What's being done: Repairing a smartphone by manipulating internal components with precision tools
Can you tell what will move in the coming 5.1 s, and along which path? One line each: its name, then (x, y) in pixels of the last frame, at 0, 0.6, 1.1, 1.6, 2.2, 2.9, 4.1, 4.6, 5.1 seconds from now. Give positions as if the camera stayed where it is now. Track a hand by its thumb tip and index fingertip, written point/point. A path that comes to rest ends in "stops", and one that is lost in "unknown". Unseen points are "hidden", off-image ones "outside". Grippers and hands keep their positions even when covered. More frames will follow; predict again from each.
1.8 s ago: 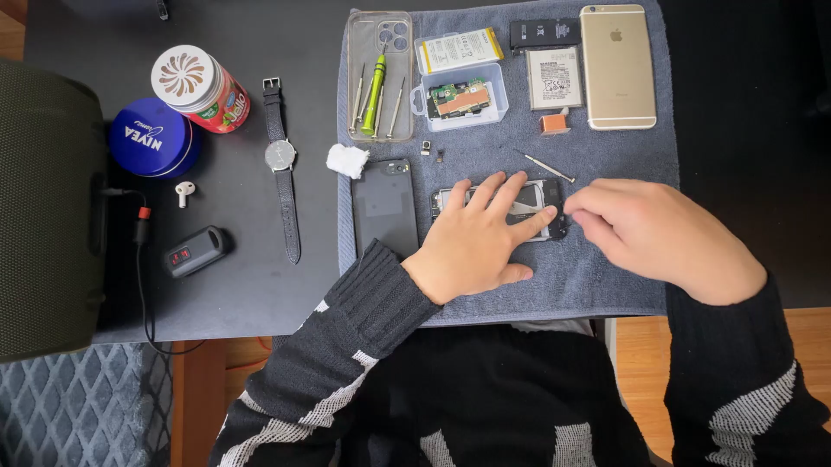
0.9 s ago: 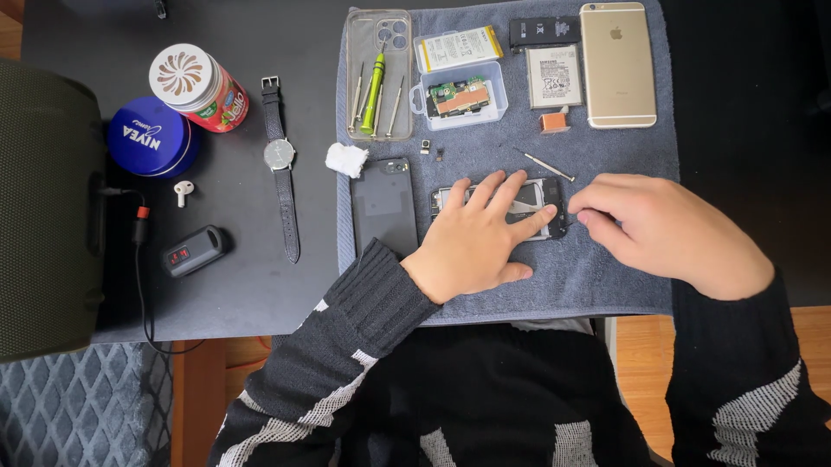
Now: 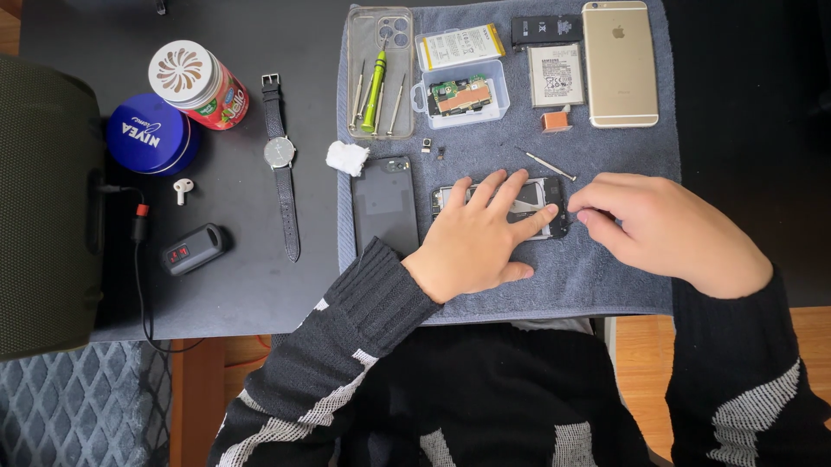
silver precision screwdriver: hidden hidden (599, 194) (598, 196) (598, 195) (599, 195) (531, 95) hidden hidden
right hand: (585, 216)/(579, 221) (584, 214)/(576, 216) (588, 204)/(577, 200) (587, 204)/(576, 201) (587, 204)/(575, 200) (591, 204)/(576, 197) (528, 95)/(519, 92) (588, 178)/(568, 183) (572, 215)/(558, 221)

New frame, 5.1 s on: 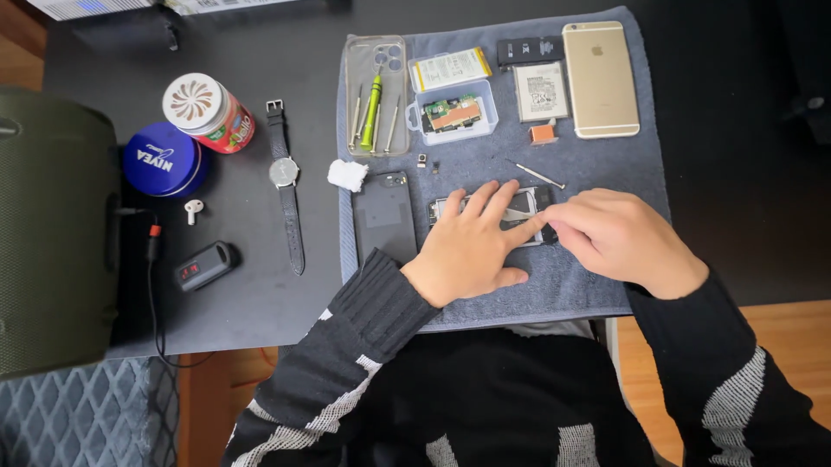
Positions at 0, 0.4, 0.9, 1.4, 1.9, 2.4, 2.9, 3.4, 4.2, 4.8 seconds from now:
silver precision screwdriver: hidden hidden hidden hidden hidden hidden hidden hidden (590, 198) (513, 111)
right hand: (559, 220)/(547, 227) (562, 218)/(555, 233) (560, 230)/(542, 230) (557, 227)/(546, 232) (553, 236)/(538, 236) (566, 234)/(542, 230) (559, 227)/(547, 226) (565, 232)/(548, 229) (587, 197)/(572, 195) (519, 112)/(503, 114)

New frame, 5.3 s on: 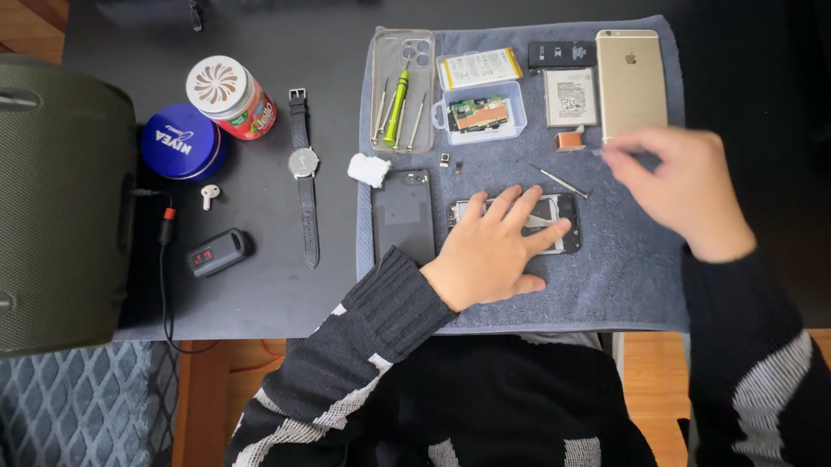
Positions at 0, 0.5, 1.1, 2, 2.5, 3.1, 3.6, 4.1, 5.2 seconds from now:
opened smartphone chassis: (514, 224) (523, 246) (526, 216) stops
silver precision screwdriver: (613, 152) (626, 206) stops
black plastic speaker cover: (570, 221) (577, 265) (531, 269) hidden hidden hidden hidden hidden (518, 205)
left hand: (541, 286)/(566, 224) (536, 284)/(571, 237) (506, 241)/(516, 232) (545, 254)/(538, 262) (547, 250)/(540, 263) (527, 262)/(536, 261) (525, 274)/(529, 256) (523, 276)/(527, 254) (491, 211)/(508, 213)
right hand: (608, 155)/(604, 147) (609, 261)/(590, 236) (546, 278)/(550, 260) (552, 275)/(562, 271) (550, 272)/(565, 274) (550, 271)/(558, 269) (548, 274)/(556, 270) (550, 273)/(557, 269) (567, 240)/(566, 235)

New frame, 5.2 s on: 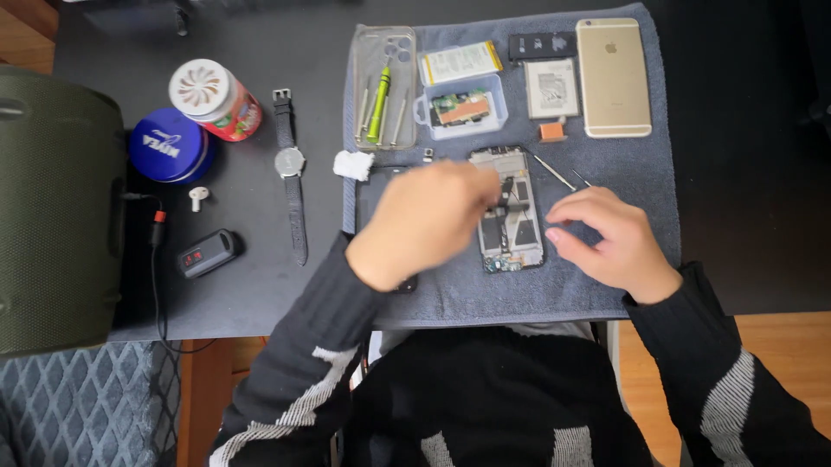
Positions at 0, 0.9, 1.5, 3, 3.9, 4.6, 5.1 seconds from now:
silver precision screwdriver: (553, 171) (553, 171) (555, 178) (533, 250) stops
black plastic speaker cover: (493, 195) (461, 105) (464, 113) stops
left hand: (470, 202)/(488, 204) (441, 104)/(450, 100) (474, 216)/(475, 212) (498, 251)/(496, 235) (501, 261)/(493, 236) (498, 261)/(497, 235) (488, 266)/(494, 237)
right hand: (550, 230)/(549, 224) (552, 224)/(550, 233) (567, 188)/(570, 186) (539, 247)/(533, 251) (538, 249)/(538, 256) (537, 249)/(540, 256) (529, 253)/(527, 258)

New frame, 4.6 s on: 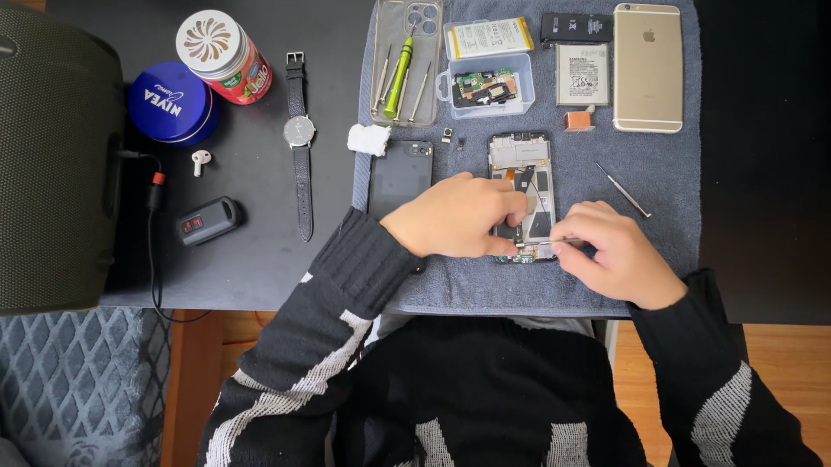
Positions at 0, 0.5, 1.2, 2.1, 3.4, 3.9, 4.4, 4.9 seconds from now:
silver precision screwdriver: (552, 241) (549, 245) (545, 245) (545, 240) (564, 247) (564, 249) (562, 246) (582, 233)
small blue-green circuit board: (521, 256) (521, 256) (521, 256) (521, 256) (521, 256) (513, 255) (508, 249) (506, 246)
left hand: (512, 252)/(513, 225) (501, 257)/(509, 227) (501, 257)/(512, 227) (504, 249)/(511, 226) (494, 254)/(512, 227) (491, 255)/(507, 229) (510, 279)/(510, 238) (510, 256)/(503, 246)
right hand: (553, 243)/(555, 250) (543, 246)/(541, 251) (542, 246)/(537, 250) (543, 243)/(536, 246) (559, 243)/(558, 255) (566, 246)/(567, 256) (564, 246)/(560, 253) (575, 233)/(571, 239)

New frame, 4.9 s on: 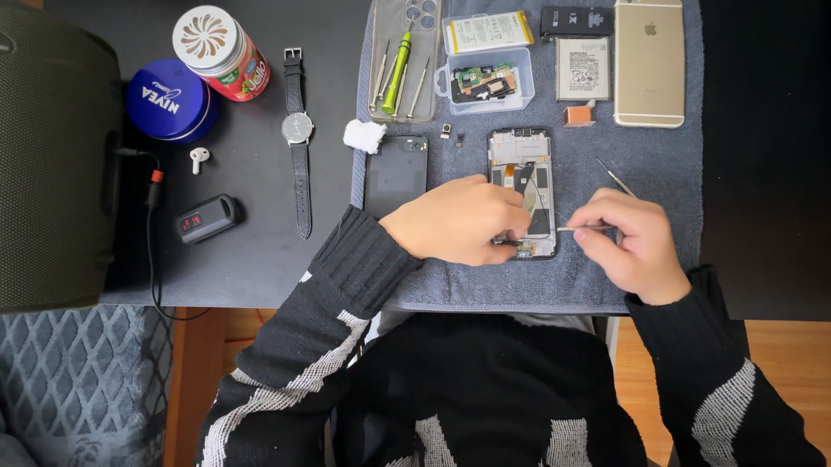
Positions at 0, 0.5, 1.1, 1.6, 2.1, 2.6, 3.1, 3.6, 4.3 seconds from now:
opened smartphone chassis: (522, 193) (522, 193) (522, 193) (522, 193) (521, 196) (500, 217) (504, 225) (501, 217) (501, 217)
silver precision screwdriver: (583, 228) (609, 220) (625, 210) (644, 188) (644, 183) (633, 185) stops
small blue-green circuit board: (506, 241) (479, 91) (477, 86) stops
white cotton wipe: (364, 136) (364, 136) (364, 136) (364, 136) (364, 136) (364, 136) (364, 136) (370, 139) (563, 247)
left hand: (511, 251)/(503, 241) (479, 103)/(481, 101) (492, 139)/(504, 136) (500, 246)/(487, 236) (491, 267)/(491, 245) (522, 294)/(510, 267) (489, 254)/(514, 207) (383, 150)/(351, 130) (555, 257)/(578, 230)
right hand: (576, 228)/(572, 234) (583, 214)/(580, 218) (582, 207)/(582, 212) (617, 182)/(621, 192) (627, 185)/(629, 180) (617, 188)/(619, 189) (617, 190)/(617, 185) (617, 190)/(617, 186) (549, 263)/(559, 228)

